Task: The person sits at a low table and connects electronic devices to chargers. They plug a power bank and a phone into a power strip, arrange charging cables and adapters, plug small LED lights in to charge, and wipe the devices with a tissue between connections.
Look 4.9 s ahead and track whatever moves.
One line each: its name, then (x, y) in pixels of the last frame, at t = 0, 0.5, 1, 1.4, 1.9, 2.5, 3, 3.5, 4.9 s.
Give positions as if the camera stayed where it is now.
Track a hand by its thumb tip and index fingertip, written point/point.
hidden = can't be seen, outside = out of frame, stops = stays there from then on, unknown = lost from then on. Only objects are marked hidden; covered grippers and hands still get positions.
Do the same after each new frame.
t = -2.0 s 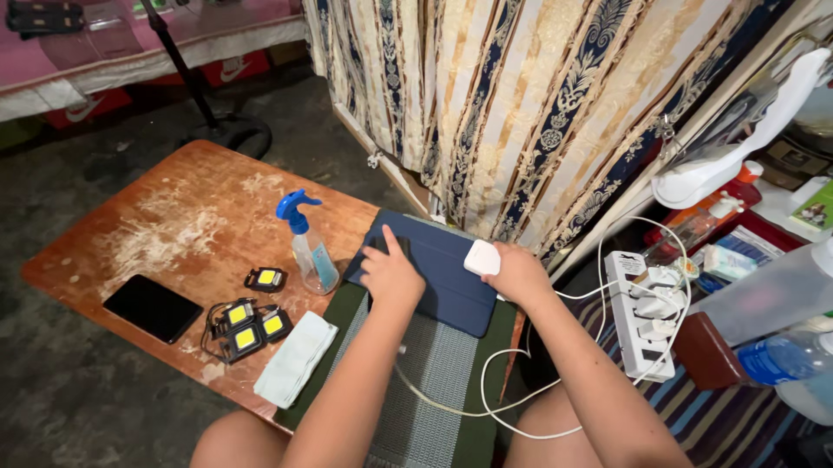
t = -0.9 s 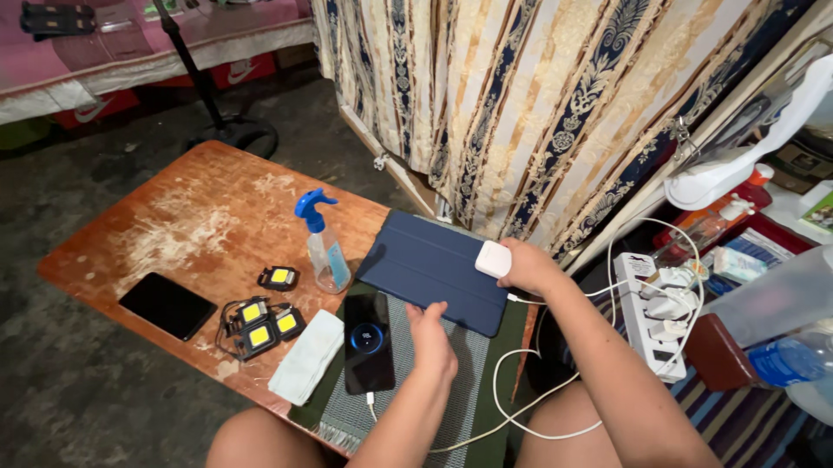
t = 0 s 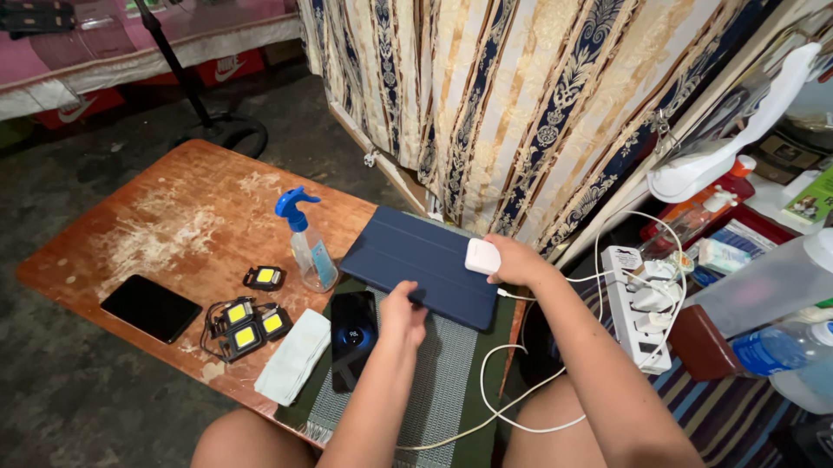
tablet in navy blue cover: (422, 266) (431, 280) (400, 303) (402, 313) (407, 320) (363, 332) (356, 350) (307, 364) (251, 210)
left hand: (411, 282)/(414, 281) (422, 285)/(423, 279) (390, 323)/(384, 309) (390, 339)/(386, 323) (390, 353)/(386, 336) (344, 379)/(337, 351) (331, 385)/(327, 363) (237, 393)/(256, 371) (138, 296)/(90, 295)
right hand: (490, 283)/(484, 243) (503, 286)/(493, 251) (481, 273)/(481, 239) (517, 264)/(514, 259) (502, 349)/(503, 346) (482, 296)/(481, 294) (449, 262)/(437, 254) (390, 340)/(374, 332) (231, 259)/(235, 245)

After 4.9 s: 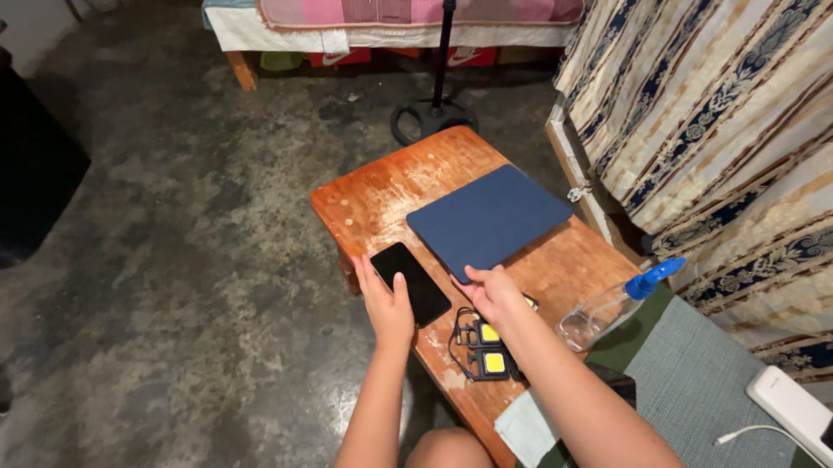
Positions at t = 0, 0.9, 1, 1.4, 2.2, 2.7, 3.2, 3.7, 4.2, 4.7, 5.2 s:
tablet in navy blue cover: (489, 221) (478, 225) (471, 213) stops
left hand: (399, 275)/(363, 255) (396, 276)/(370, 255) (396, 275)/(368, 255) (466, 356)/(454, 324) outside outside outside outside outside outside outside
right hand: (469, 268)/(473, 254) (471, 256)/(469, 253) (471, 258)/(472, 260) (548, 403)/(532, 380) outside outside outside outside outside outside outside

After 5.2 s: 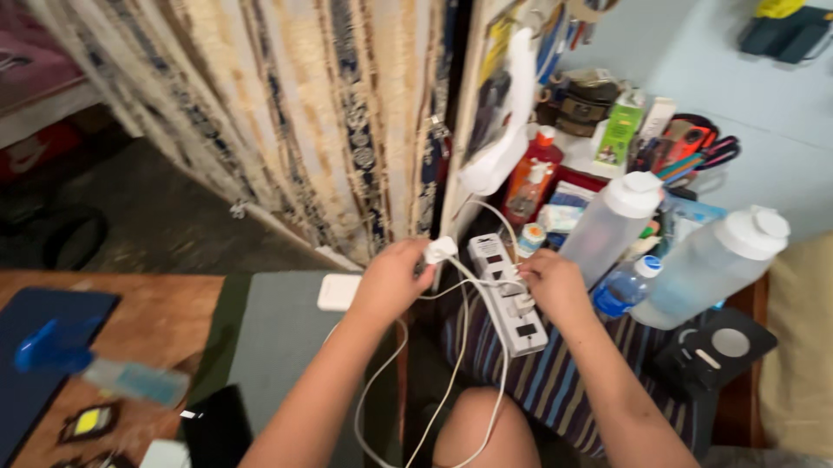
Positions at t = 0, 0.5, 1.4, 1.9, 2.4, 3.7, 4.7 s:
white wall charger with cable: (441, 250) (291, 368) (294, 430) (283, 460) (295, 406) outside (310, 422)
left hand: (431, 266)/(427, 242) (285, 371)/(277, 361) (288, 421)/(279, 412) (264, 452)/(271, 441) (274, 408)/(278, 399) (145, 429)/(164, 434) (301, 346)/(345, 344)
right hand: (524, 273)/(523, 268) (416, 363)/(393, 328) (322, 394)/(324, 404) (298, 367)/(282, 349) outside outside outside

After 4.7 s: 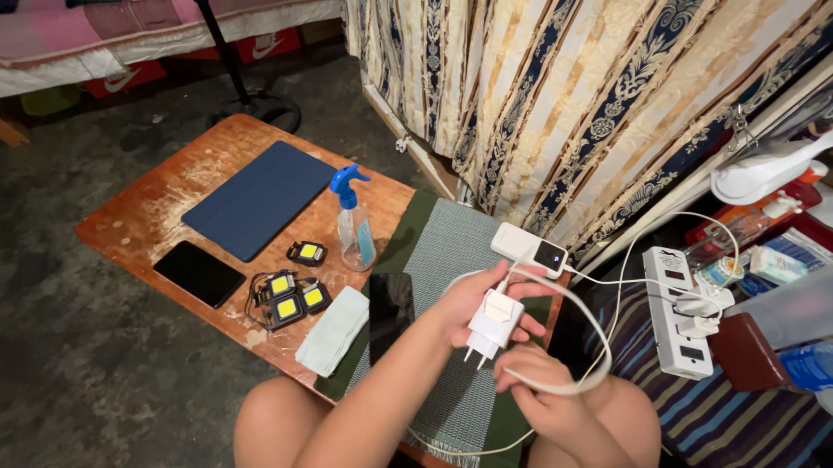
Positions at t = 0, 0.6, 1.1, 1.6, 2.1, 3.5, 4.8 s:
white wall charger with cable: (493, 322) (442, 357) (452, 334) (444, 354) (442, 371) (466, 369) (222, 392)
small black and yellow LED light: (286, 308) (286, 308) (286, 308) (286, 308) (286, 308) (286, 308) (261, 307)
left hand: (502, 260)/(544, 274) (461, 315)/(461, 313) (439, 297)/(435, 290) (445, 312)/(444, 292) (455, 327)/(434, 296) (480, 325)/(486, 339) (205, 353)/(214, 358)
right hand: (510, 384)/(501, 382) (495, 329)/(489, 306) (541, 332)/(534, 315) (518, 403)/(516, 408) (477, 285)/(467, 282) (546, 292)/(536, 275) (275, 300)/(255, 283)

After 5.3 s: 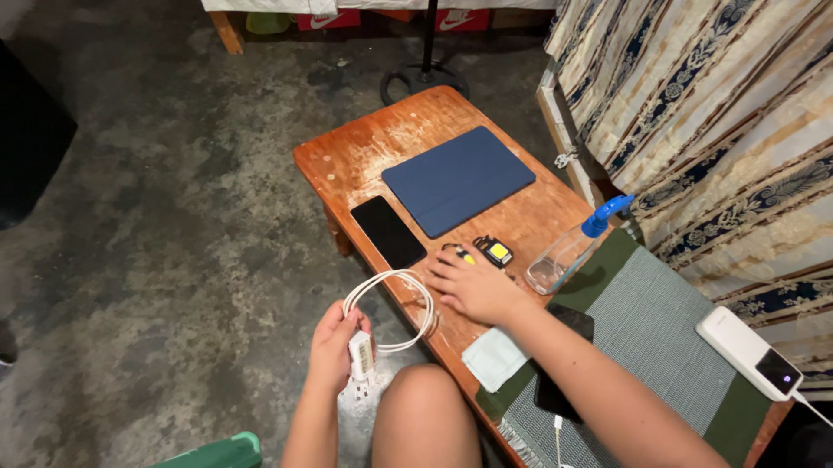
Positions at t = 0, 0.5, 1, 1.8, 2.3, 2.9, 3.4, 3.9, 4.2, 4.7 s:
black smartphone with charging lead: (564, 363) (564, 363) (564, 363) (564, 363) (576, 370) (636, 337) (662, 295) (672, 299) stops
white wall charger with cable: (361, 355) (382, 342) (434, 303) (449, 291) (449, 300) stops
white phone cable with tag: (558, 446) (558, 446) (558, 446) (558, 446) outside outside outside outside outside outside
small black and yellow LED light: (478, 292) (492, 278) (505, 265) stops
small black and yellow LED light: (465, 257) (500, 232) (507, 237) stops
small black and yellow LED light: (496, 252) (526, 237) (534, 241) stops
left hand: (353, 312)/(357, 319) (376, 299)/(383, 302) (428, 261)/(429, 262) (444, 292)/(444, 268) (557, 401)/(547, 354) (630, 358)/(618, 330) (647, 344)/(634, 308) outside/(737, 412) outside/(822, 434) (716, 426)/(746, 404)
right hand: (443, 301)/(426, 275) (468, 258)/(465, 234) (497, 279)/(490, 264) (500, 287)/(492, 271) (601, 400)/(598, 368) (667, 352)/(659, 343) (673, 369)/(694, 343) outside/(811, 463) outside outside

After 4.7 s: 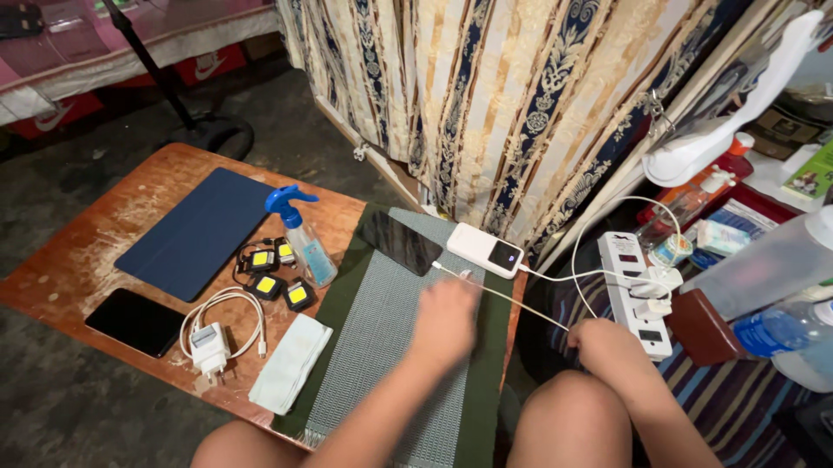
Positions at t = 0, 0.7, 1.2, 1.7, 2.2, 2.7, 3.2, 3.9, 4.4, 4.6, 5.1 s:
white phone cable with tag: (521, 306) (476, 272) (436, 304) stops
folded white tissue: (290, 364) (290, 364) (290, 364) (290, 364) (300, 358) (400, 365) (459, 307) (409, 350) (406, 343) (405, 345) (396, 342)
small black and yellow LED light: (298, 295) (298, 295) (298, 295) (295, 291) (290, 301) (334, 324) (384, 350) (383, 344) (386, 342) (385, 343) (380, 357)
left hand: (462, 318)/(474, 290) (429, 293)/(426, 231) (430, 339)/(420, 281) (289, 354)/(272, 338) (287, 359)/(279, 345) (385, 379)/(381, 350) (402, 375)/(367, 336) (383, 350)/(376, 336) (394, 364)/(379, 340) stops
right hand: (586, 346)/(575, 344) (497, 291)/(481, 281) (454, 311)/(452, 280) (304, 315)/(296, 298) (297, 309)/(295, 295) (405, 381)/(410, 337) (460, 314)/(464, 295) (419, 368)/(390, 352) (418, 359)/(391, 343) (423, 358)/(398, 333) (410, 350)/(387, 335)

